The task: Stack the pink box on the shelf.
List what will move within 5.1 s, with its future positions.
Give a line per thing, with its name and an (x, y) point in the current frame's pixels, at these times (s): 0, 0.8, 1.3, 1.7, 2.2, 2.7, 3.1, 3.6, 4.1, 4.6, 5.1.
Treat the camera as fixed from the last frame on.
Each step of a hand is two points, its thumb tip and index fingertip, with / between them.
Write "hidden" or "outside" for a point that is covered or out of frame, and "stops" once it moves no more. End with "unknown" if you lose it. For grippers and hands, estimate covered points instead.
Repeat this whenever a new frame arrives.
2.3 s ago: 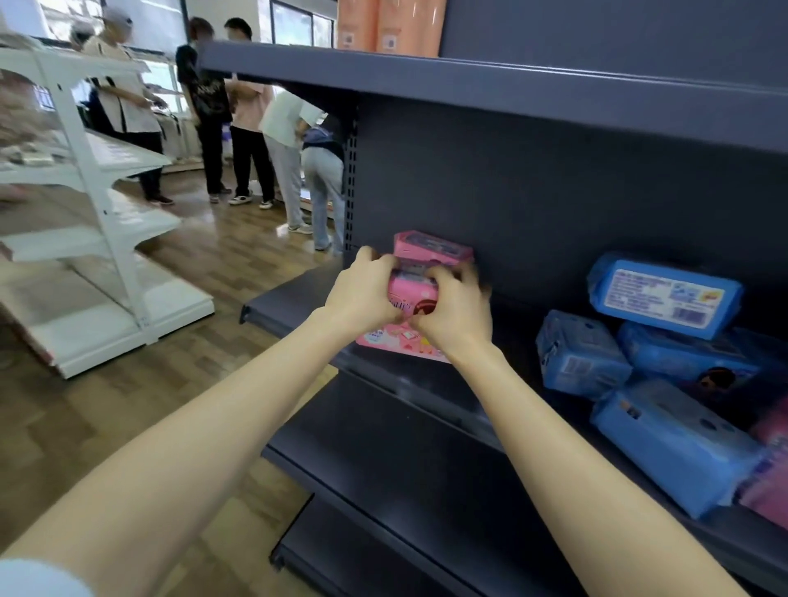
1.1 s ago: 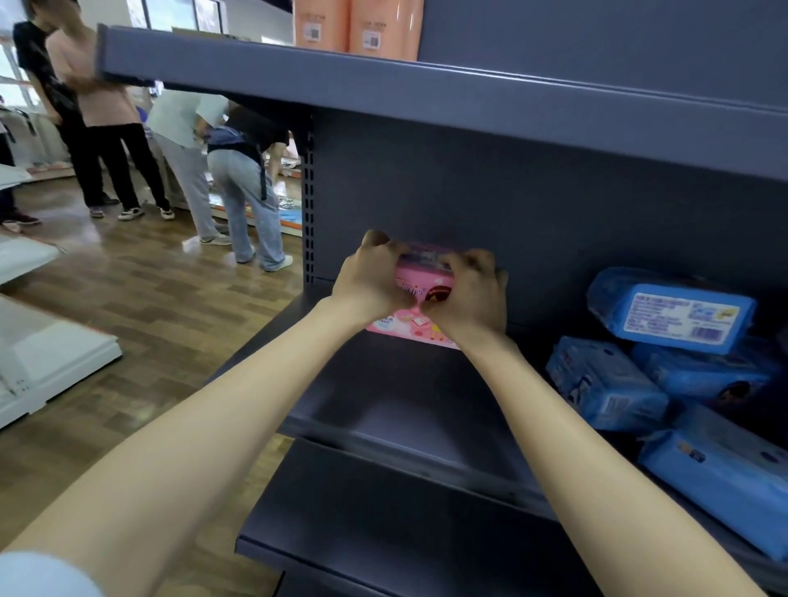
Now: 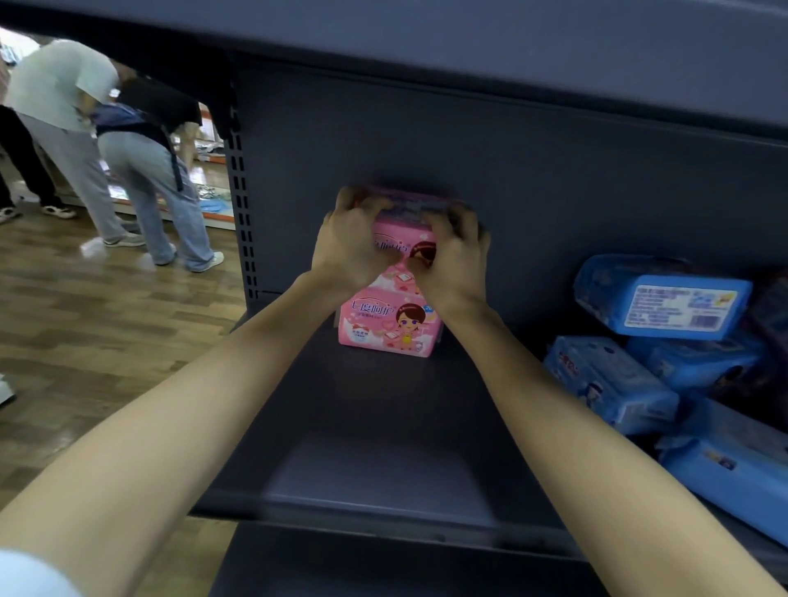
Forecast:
left hand: (398, 252)/(389, 200) (393, 260)/(386, 203) (384, 248)/(378, 201) (389, 249)/(384, 202) (387, 247)/(384, 200) (488, 320)/(497, 265) (594, 386)/(590, 344) (767, 403)/(755, 357) outside outside outside
right hand: (415, 254)/(424, 211) (412, 258)/(418, 206) (411, 255)/(420, 206) (420, 255)/(426, 206) (423, 255)/(435, 206) (504, 319)/(530, 262) (624, 382)/(644, 337) outside outside outside outside

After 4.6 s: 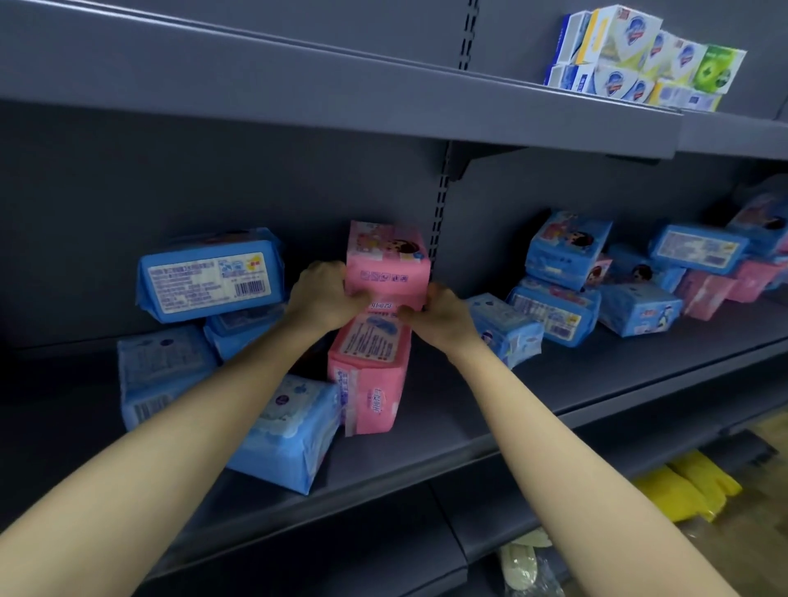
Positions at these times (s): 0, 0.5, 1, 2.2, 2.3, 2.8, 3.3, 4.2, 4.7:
pink sanitary pad pack: (388, 265) (395, 261) (412, 257) (377, 295) (376, 296) (375, 294) (376, 293) (371, 295) (328, 312)
left hand: (372, 288)/(356, 290) (377, 294)/(369, 286) (399, 308)/(393, 289) (339, 335)/(323, 247) (341, 337)/(322, 251) (343, 336)/(314, 251) (351, 312)/(307, 223) (358, 304)/(346, 247) (316, 313)/(305, 244)
right hand: (401, 311)/(404, 304) (405, 302)/(407, 297) (425, 264)/(414, 276) (401, 296)/(438, 264) (403, 301)/(434, 266) (409, 292)/(419, 237) (418, 295)/(440, 231) (384, 302)/(400, 258) (339, 305)/(348, 266)

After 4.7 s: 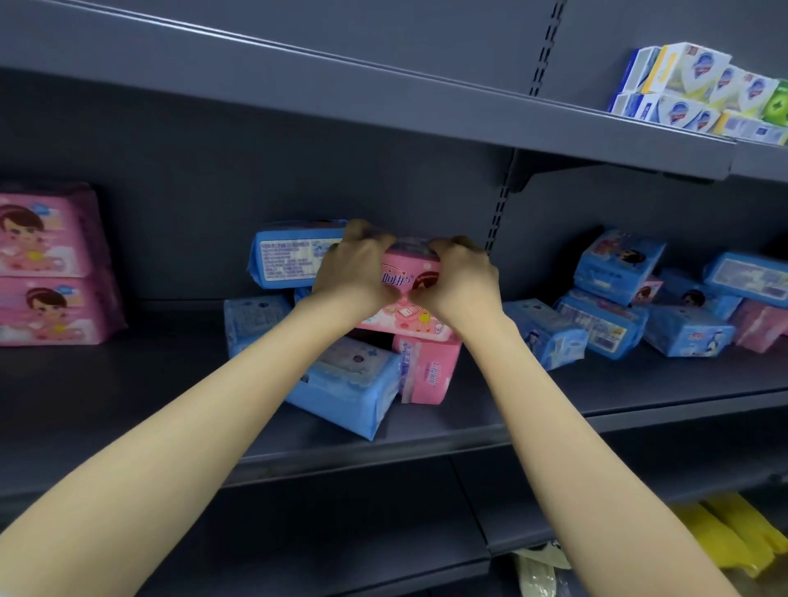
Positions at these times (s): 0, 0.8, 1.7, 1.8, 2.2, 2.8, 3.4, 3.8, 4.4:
pink sanitary pad pack: (406, 289) (53, 322) outside outside outside outside outside outside outside
left hand: (396, 289)/(392, 232) (62, 323)/(54, 254) outside outside outside outside outside (6, 328)/(21, 283) (211, 371)/(232, 332)
right hand: (416, 284)/(425, 254) (86, 316)/(114, 267) (6, 362)/(36, 318) (7, 360)/(37, 318) (22, 348)/(26, 301) (32, 347)/(41, 306) (28, 335)/(31, 295) (70, 337)/(91, 300) (252, 372)/(277, 334)

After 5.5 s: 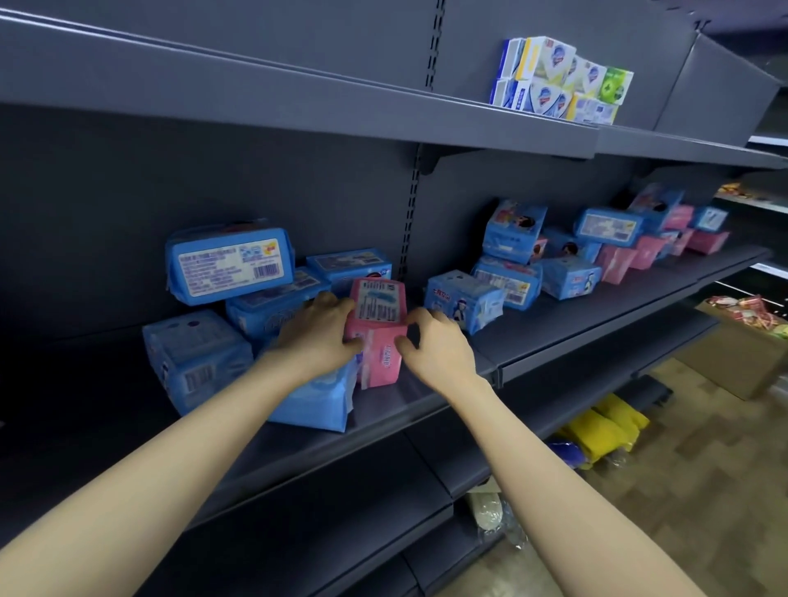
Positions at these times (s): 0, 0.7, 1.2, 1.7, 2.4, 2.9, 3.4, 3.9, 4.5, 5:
pink sanitary pad pack: (377, 330) (399, 326) (395, 321) (397, 305) (421, 338) (442, 331) (450, 323) (459, 294) (458, 310) (437, 329)
left hand: (366, 335)/(358, 306) (420, 323)/(364, 264) (392, 318)/(343, 260) (385, 300)/(343, 247) (398, 347)/(403, 284) (410, 341)/(408, 284) (412, 338)/(400, 273) (422, 331)/(407, 251) (424, 333)/(426, 241) (422, 330)/(398, 285)
right hand: (401, 335)/(408, 319) (422, 328)/(407, 322) (417, 335)/(403, 326) (420, 341)/(418, 321) (438, 351)/(441, 279) (452, 345)/(456, 297) (463, 321)/(475, 293) (487, 285)/(465, 308) (467, 309)/(452, 334) (481, 306)/(475, 287)

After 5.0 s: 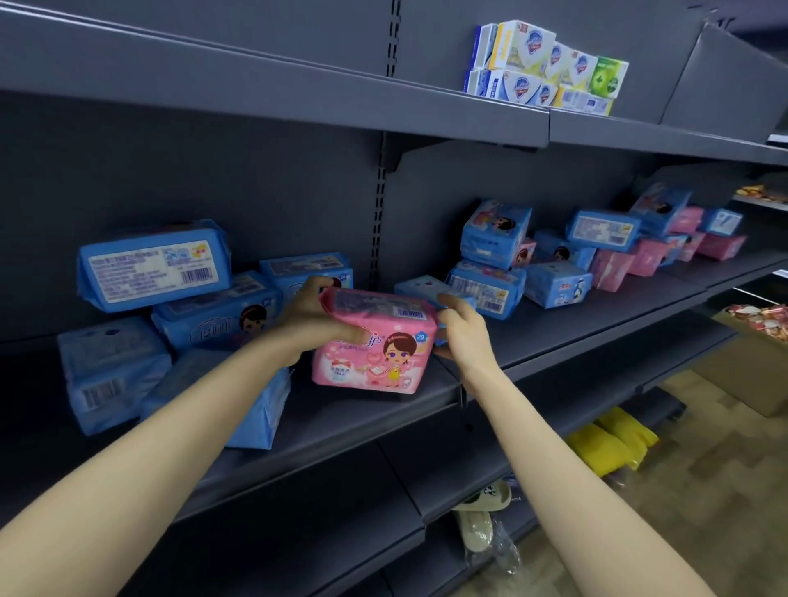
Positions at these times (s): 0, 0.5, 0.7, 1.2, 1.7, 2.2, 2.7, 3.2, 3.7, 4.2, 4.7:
pink sanitary pad pack: (376, 342) (371, 346) (373, 347) (374, 340) (335, 271) (185, 268) (19, 333) outside outside outside outside
left hand: (365, 342)/(344, 291) (357, 349)/(341, 283) (362, 357)/(354, 304) (369, 345)/(362, 295) (322, 276)/(303, 218) (133, 291)/(97, 225) outside outside outside outside outside
right hand: (435, 315)/(432, 295) (389, 349)/(402, 301) (384, 354)/(391, 303) (379, 347)/(391, 301) (338, 273)/(356, 215) (156, 280)/(174, 211) outside outside outside outside outside

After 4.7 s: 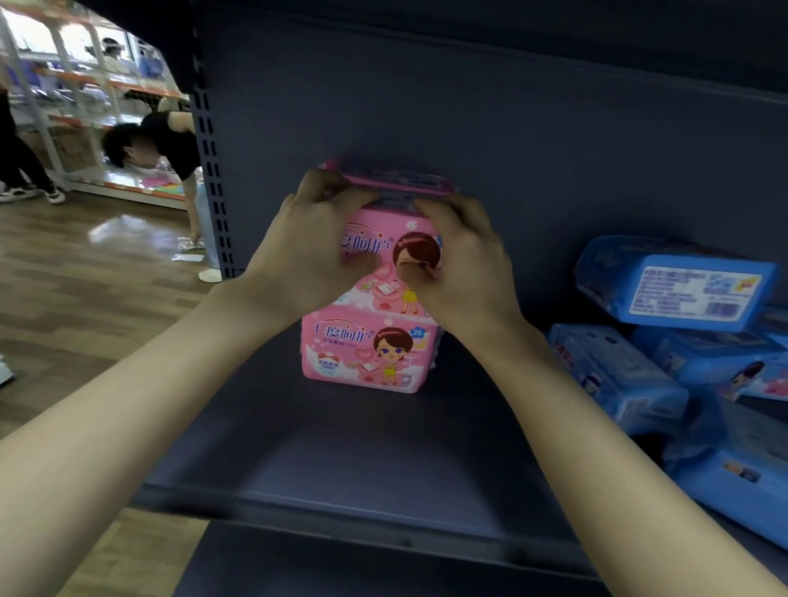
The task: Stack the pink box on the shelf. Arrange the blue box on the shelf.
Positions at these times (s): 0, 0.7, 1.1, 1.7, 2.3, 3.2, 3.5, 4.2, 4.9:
pink sanitary pad pack: (382, 256) (373, 272) (373, 272) (373, 272) (373, 272) (373, 272) (373, 272) hidden hidden
blue pack with white barcode label: (677, 284) (677, 284) (677, 284) (669, 283) (685, 291) (707, 293) (701, 294) stops
light blue wipes pack: (618, 377) (618, 377) (618, 377) (648, 392) (697, 395) (777, 401) outside outside hidden
light blue wipes pack: (734, 470) (734, 470) (734, 470) (782, 459) outside outside outside outside outside
blue pack with cartoon girl: (704, 361) (704, 361) (704, 361) (729, 359) (755, 361) outside outside stops
blue pack with cartoon girl: (772, 357) (772, 357) (772, 357) (772, 357) outside outside stops
left hand: (377, 257)/(377, 181) (418, 262)/(433, 197) (654, 390)/(612, 281) (752, 343)/(646, 260) (770, 361)/(709, 268) outside/(779, 314) outside outside outside
right hand: (404, 259)/(413, 198) (463, 305)/(489, 229) (654, 457)/(674, 360) (722, 469)/(703, 380) outside/(769, 399) outside outside outside outside

